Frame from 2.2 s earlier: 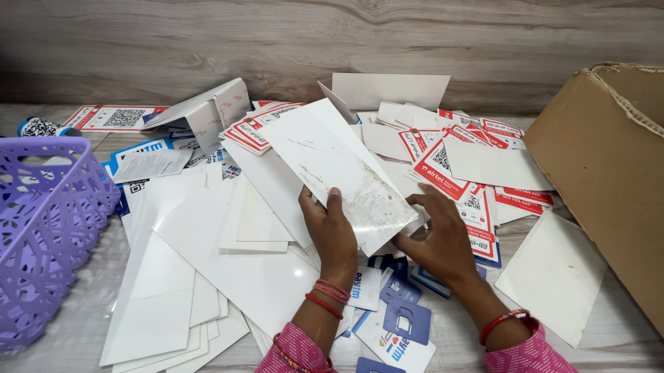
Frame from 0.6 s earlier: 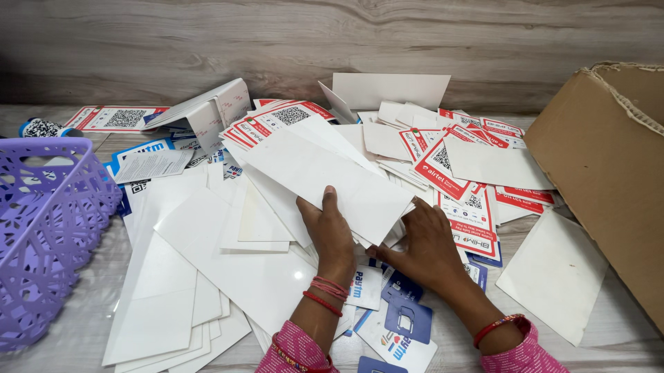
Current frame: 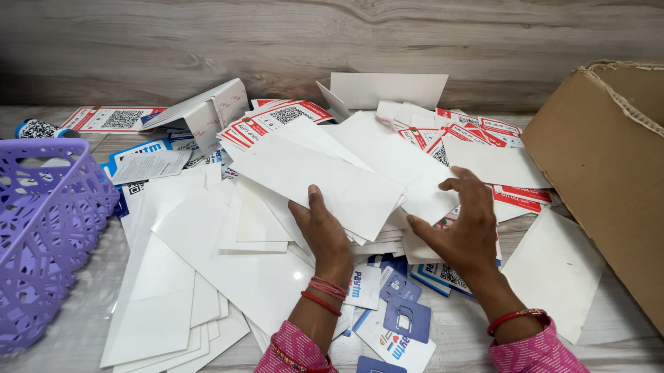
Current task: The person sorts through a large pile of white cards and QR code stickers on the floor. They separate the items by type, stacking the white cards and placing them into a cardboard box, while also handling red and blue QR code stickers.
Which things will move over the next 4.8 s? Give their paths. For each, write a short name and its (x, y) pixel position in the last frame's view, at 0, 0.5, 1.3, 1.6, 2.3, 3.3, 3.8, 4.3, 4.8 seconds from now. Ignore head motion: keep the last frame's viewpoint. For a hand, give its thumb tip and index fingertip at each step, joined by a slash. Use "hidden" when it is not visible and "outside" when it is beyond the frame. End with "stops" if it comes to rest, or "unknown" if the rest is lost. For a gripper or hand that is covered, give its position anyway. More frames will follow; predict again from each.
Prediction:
stack of white cards: (316, 184) (330, 180) (417, 181) (414, 194) (413, 197) (414, 186) (344, 179) (329, 176) (319, 170)
bunch of red QR stickers: (268, 122) (268, 122) (268, 122) (268, 122) (314, 83) (273, 127) stops
left hand: (312, 188)/(306, 183) (335, 185)/(329, 184) (395, 207)/(386, 189) (354, 211)/(323, 181) (342, 188)/(309, 147) (359, 183)/(335, 164) (321, 179)/(332, 176) (307, 175)/(320, 174) (299, 170)/(309, 163)
right hand: (413, 219)/(445, 188) (404, 228)/(401, 200) (430, 195)/(424, 192) (428, 199)/(425, 198) (425, 201)/(424, 199) (458, 191)/(434, 196) (390, 228)/(396, 204) (362, 262)/(366, 229) (364, 261)/(366, 220)

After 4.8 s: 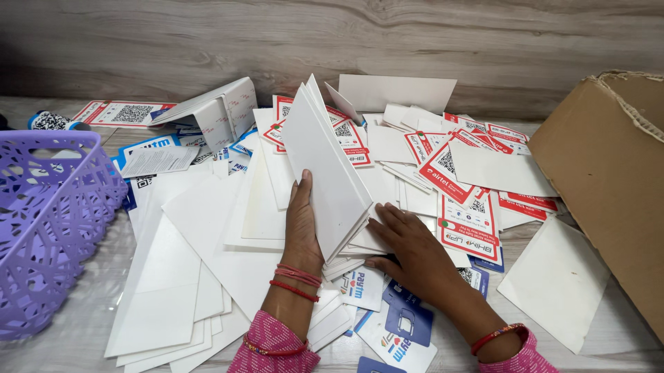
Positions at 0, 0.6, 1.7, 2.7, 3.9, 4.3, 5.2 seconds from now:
stack of white cards: (326, 171) (322, 169) (353, 182) (355, 196) (345, 182) stops
off-white card: hidden (378, 199) (410, 157) (378, 168) (343, 177) stops
left hand: (306, 171)/(316, 164) (304, 170)/(308, 171) (335, 178)/(331, 174) (342, 176)/(329, 177) (340, 184)/(328, 176) stops
right hand: (368, 263)/(371, 222) (387, 248)/(382, 227) (428, 211)/(436, 200) (414, 218)/(407, 199) (369, 266)/(374, 238) (372, 260)/(381, 243) (365, 262)/(373, 242)

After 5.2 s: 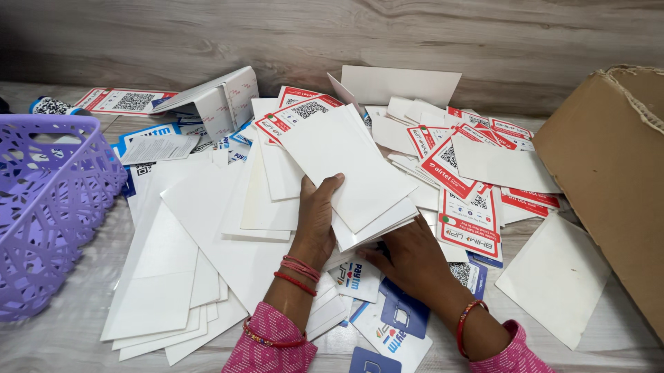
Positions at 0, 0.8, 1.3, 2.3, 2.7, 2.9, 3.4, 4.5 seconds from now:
stack of white cards: (348, 173) (335, 167) (334, 168) (337, 168) (335, 169) (338, 171) (348, 176) (439, 139)
off-white card: (345, 168) (333, 161) (332, 162) (334, 163) (333, 163) (336, 166) hidden hidden
long white card: hidden hidden (416, 190) (421, 180) (454, 144) (442, 141) (346, 173) hidden
left hand: (340, 174)/(332, 165) (328, 171)/(322, 160) (328, 171)/(321, 163) (330, 172)/(322, 166) (330, 173)/(322, 166) (337, 170)/(321, 167) (352, 177)/(329, 166) (401, 203)/(375, 164)
right hand: (363, 253)/(372, 234) (407, 219)/(413, 195) (422, 214)/(417, 204) (408, 220)/(452, 179) (469, 184)/(516, 174) (474, 186)/(514, 175) (429, 204)/(411, 198) (449, 198)/(452, 196)

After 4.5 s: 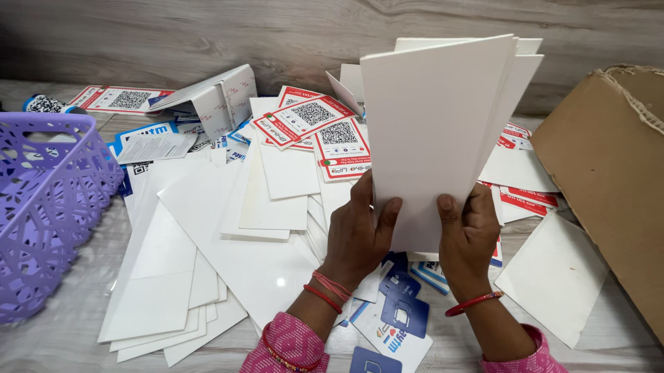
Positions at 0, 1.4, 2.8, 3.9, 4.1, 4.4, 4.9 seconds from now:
stack of white cards: (436, 140) (365, 180) outside outside outside outside outside
left hand: (399, 203)/(373, 165) (358, 184)/(354, 177) outside outside outside outside outside
right hand: (445, 198)/(448, 196) (360, 280)/(363, 217) outside outside outside outside/(660, 162) outside/(653, 178)

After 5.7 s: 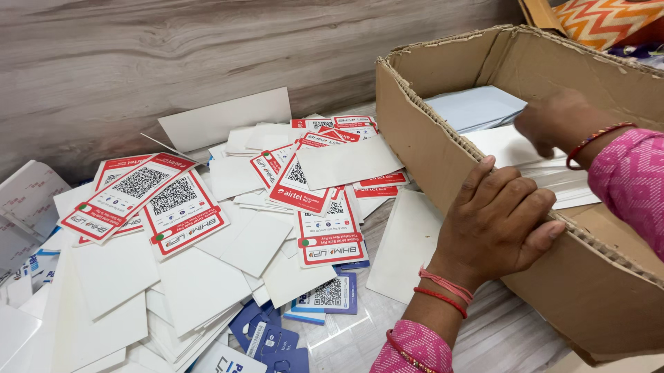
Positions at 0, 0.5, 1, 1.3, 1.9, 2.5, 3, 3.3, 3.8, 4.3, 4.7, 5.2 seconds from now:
stack of white cards: (519, 155) (526, 146) (530, 160) (533, 133) (538, 133) (521, 147) (521, 147) (521, 147) hidden hidden hidden hidden
red Airtel QR sticker stack: (302, 179) (302, 179) (302, 179) (302, 179) (302, 179) (302, 179) (302, 179) (302, 179) (296, 183) (248, 225) (266, 207) (272, 216)
red Airtel QR sticker: (330, 225) (330, 225) (330, 225) (330, 225) (330, 225) (330, 225) (330, 225) (330, 225) (330, 225) (330, 225) (343, 236) (341, 211)
left hand: (566, 220)/(541, 204) (572, 223)/(548, 207) (569, 219)/(547, 206) (568, 222)/(547, 206) (563, 222)/(547, 203) (559, 253)/(541, 207) (318, 272)/(309, 255) (306, 265)/(294, 247) (292, 258)/(292, 247) (194, 248)/(249, 219) (244, 241)/(254, 225) (242, 242)/(252, 226)
right hand: (560, 155)/(544, 143) (565, 164)/(564, 166) (481, 134)/(474, 119) (462, 160)/(445, 137) (457, 151)/(454, 134) (428, 170)/(399, 116) (363, 169)/(369, 138) (300, 228)/(315, 193) (306, 209)/(314, 201) (281, 269)/(270, 257) (324, 215)/(327, 206) (322, 247)/(319, 216)

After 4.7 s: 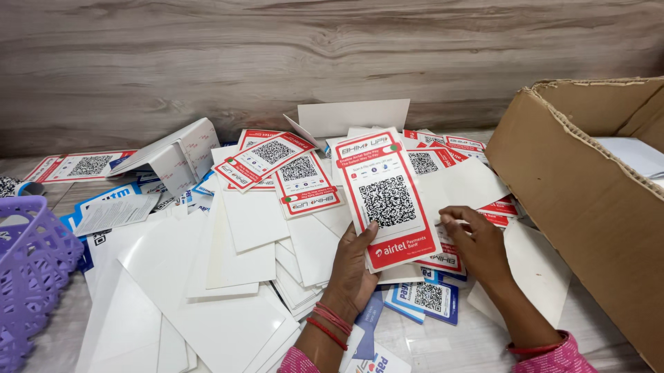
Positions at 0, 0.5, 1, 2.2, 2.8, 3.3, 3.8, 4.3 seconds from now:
red Airtel QR sticker stack: (387, 200) (390, 210) (392, 216) (392, 218) (398, 220) (416, 224) (425, 243) (437, 249)
red Airtel QR sticker: (446, 249) (450, 224) (453, 200) (481, 201) (515, 217) (446, 263) (450, 272) (441, 254)
left hand: (373, 223)/(379, 212) (370, 223)/(376, 213) (376, 230)/(379, 217) (372, 226)/(377, 214) (377, 227)/(385, 218) (401, 235)/(416, 244) (434, 277)/(428, 259) (424, 265)/(422, 254)
right hand: (441, 221)/(440, 215) (429, 251)/(430, 222) (493, 201)/(487, 199) (581, 203)/(558, 214) (563, 197)/(550, 187) (481, 213)/(481, 207) (473, 211)/(482, 198) (469, 208)/(467, 203)

